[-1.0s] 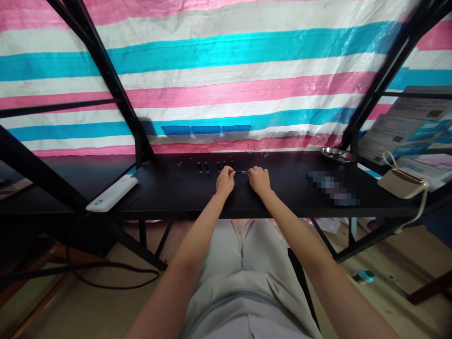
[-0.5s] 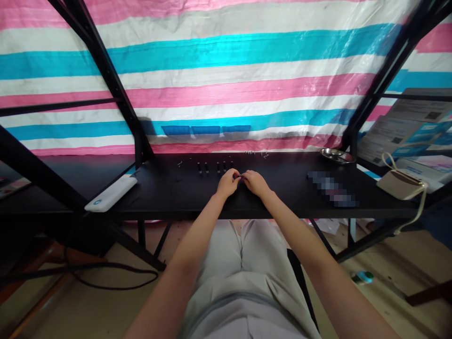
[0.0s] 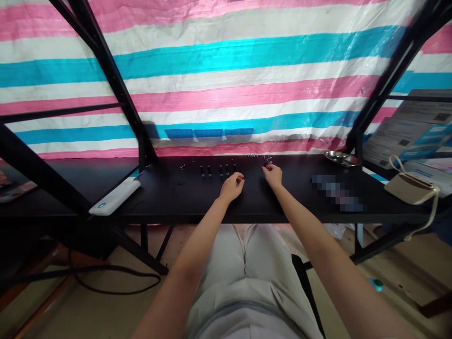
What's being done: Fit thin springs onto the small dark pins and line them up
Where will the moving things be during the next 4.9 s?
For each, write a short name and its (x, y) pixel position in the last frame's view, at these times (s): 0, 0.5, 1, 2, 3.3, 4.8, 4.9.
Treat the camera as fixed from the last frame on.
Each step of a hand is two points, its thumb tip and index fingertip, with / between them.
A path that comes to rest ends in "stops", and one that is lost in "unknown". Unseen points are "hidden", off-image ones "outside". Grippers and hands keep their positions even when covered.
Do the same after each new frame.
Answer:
small dark pin: (234, 168) (234, 168) (234, 168) hidden (241, 178) (268, 169) (268, 168)
thin silvery spring: (261, 171) (271, 164) (273, 165) (274, 165) (274, 165) hidden hidden
thin silvery spring: (234, 171) (234, 171) (234, 171) hidden (246, 178) hidden hidden
left hand: (243, 182)/(244, 178) (242, 183)/(243, 180) (241, 183)/(243, 180) (240, 180)/(233, 162) (242, 174)/(240, 181) stops
right hand: (263, 168)/(263, 169) (267, 169)/(269, 169) (271, 172)/(271, 170) (255, 184)/(254, 185) (249, 181)/(248, 179) (268, 172)/(268, 172) (267, 173)/(269, 173)

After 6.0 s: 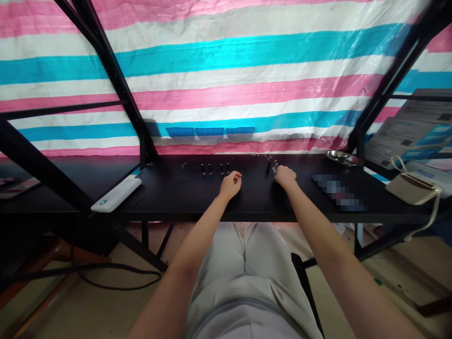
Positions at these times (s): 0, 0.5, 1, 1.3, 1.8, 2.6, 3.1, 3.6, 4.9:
small dark pin: (228, 167) (229, 166) (230, 166) (239, 171) (241, 173) (240, 175) stops
thin silvery spring: (228, 171) (234, 172) (240, 173) (243, 173) (247, 175) (246, 176) (245, 176) (245, 175) (246, 172)
left hand: (240, 180)/(242, 178) (232, 171)/(225, 159) (233, 169)/(231, 166) (238, 171)/(240, 169) (242, 171)/(241, 175) (238, 171)/(236, 178) stops
right hand: (275, 176)/(276, 173) (251, 179)/(250, 179) (249, 182)/(248, 182) (249, 175)/(250, 171) (250, 175)/(248, 177) (247, 177)/(247, 179) (246, 177)/(247, 180) (247, 177)/(248, 180) (250, 177)/(249, 177)

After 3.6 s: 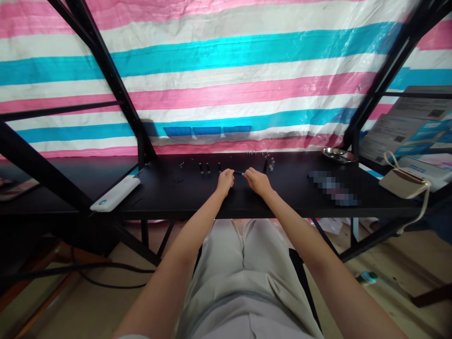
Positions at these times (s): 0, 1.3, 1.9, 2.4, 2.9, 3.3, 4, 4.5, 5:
small dark pin: (235, 173) (235, 174) (247, 178) (266, 166) (266, 166) (266, 166) hidden hidden hidden
small dark pin: (219, 167) (219, 167) (219, 167) (219, 167) (219, 167) (219, 167) (219, 167) (222, 169) (240, 173)
thin silvery spring: (242, 173) (243, 170) (250, 173) (262, 171) (272, 169) (271, 170) hidden hidden hidden
thin silvery spring: (220, 171) (220, 171) (220, 171) (220, 171) (220, 171) (220, 171) hidden hidden (246, 171)
left hand: (234, 170)/(231, 176) (235, 173)/(234, 177) (244, 179)/(244, 181) (243, 180)/(243, 183) (242, 180)/(243, 183) (242, 180)/(243, 183) (226, 171)/(214, 162) (229, 168)/(222, 166) (240, 172)/(240, 171)
right hand: (244, 175)/(245, 178) (247, 175)/(246, 175) (250, 177)/(249, 176) (265, 170)/(266, 171) (269, 174)/(271, 173) (269, 172)/(272, 173) (260, 174)/(260, 176) (254, 175)/(253, 177) (250, 174)/(249, 173)

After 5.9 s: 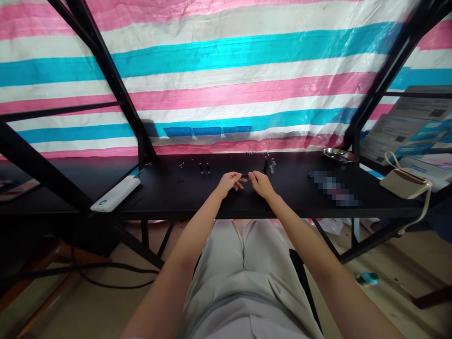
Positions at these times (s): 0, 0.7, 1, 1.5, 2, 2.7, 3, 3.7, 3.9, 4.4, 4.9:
small dark pin: (243, 176) (238, 174) (241, 176) (243, 178) (245, 180) (266, 168) (266, 168) (266, 168) (266, 168) hidden hidden
thin silvery spring: (248, 176) (245, 174) (247, 177) hidden hidden hidden (273, 170) (273, 173) (273, 171) hidden hidden
left hand: (243, 173)/(242, 177) (236, 169)/(237, 179) (240, 171)/(238, 177) (246, 181)/(244, 179) (245, 181)/(244, 179) (244, 181)/(243, 180) (243, 181)/(243, 180) (243, 182)/(243, 180) (243, 182)/(244, 181) (216, 170)/(223, 166) (210, 169)/(214, 170)
right hand: (250, 174)/(251, 182) (249, 175)/(247, 174) (249, 179)/(247, 178) (247, 181)/(244, 180) (246, 184)/(245, 184) (265, 172)/(265, 173) (271, 174)/(271, 174) (271, 175)/(275, 176) (271, 173)/(274, 177) (266, 174)/(268, 178) (265, 174)/(268, 179)

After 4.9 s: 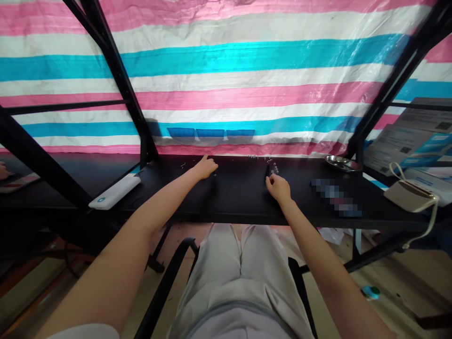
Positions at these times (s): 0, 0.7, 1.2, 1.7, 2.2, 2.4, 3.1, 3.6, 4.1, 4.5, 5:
small dark pin: (213, 169) (242, 181) (242, 181) (241, 180) (240, 180) (240, 180) (244, 185) (267, 177) stops
thin silvery spring: (215, 174) (249, 182) (249, 182) (249, 180) (250, 180) (250, 180) hidden hidden hidden (274, 180) (275, 180)
left hand: (211, 170)/(216, 171) (243, 183)/(244, 180) (243, 183)/(245, 180) (242, 182)/(244, 180) (241, 182)/(243, 179) (241, 181)/(242, 179) (246, 189)/(249, 183) stops
right hand: (267, 178)/(269, 184) (251, 184)/(250, 179) (252, 183)/(252, 183) (254, 183)/(253, 182) (253, 184)/(251, 177) (254, 183)/(252, 180) (250, 188)/(249, 188) (266, 180)/(267, 181) (266, 181)/(267, 182) (271, 182)/(273, 183) (272, 183)/(276, 183)

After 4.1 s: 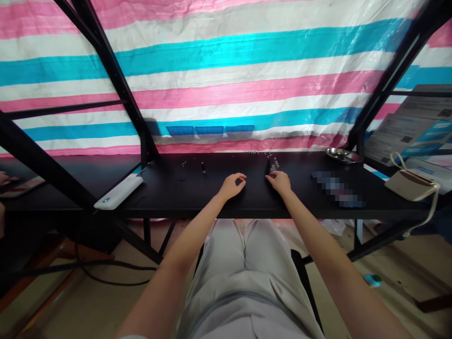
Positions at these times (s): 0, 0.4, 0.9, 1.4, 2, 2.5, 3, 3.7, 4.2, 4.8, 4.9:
small dark pin: (203, 166) (203, 166) (203, 166) (203, 166) (205, 167) (226, 170) (234, 174) (241, 179) (241, 179) (238, 177) (237, 175)
thin silvery spring: (204, 171) (204, 171) (204, 171) (204, 171) (218, 171) (230, 171) (240, 175) (247, 180) (247, 180) (248, 179) (251, 176)
left hand: (244, 182)/(246, 179) (244, 182)/(246, 179) (244, 182)/(247, 179) (240, 179)/(244, 173) (207, 167)/(208, 168) (225, 167)/(228, 169) (236, 176)/(236, 172) (244, 182)/(244, 178) (244, 181)/(243, 179) (241, 179)/(240, 175) (240, 178)/(239, 174)
right hand: (267, 176)/(268, 177) (271, 177)/(274, 178) (272, 177)/(276, 177) (280, 172)/(281, 170) (281, 172)/(279, 170) (283, 172)/(283, 168) (262, 176)/(257, 170) (250, 182)/(250, 182) (251, 183)/(249, 180) (254, 181)/(253, 182) (257, 180)/(255, 180)

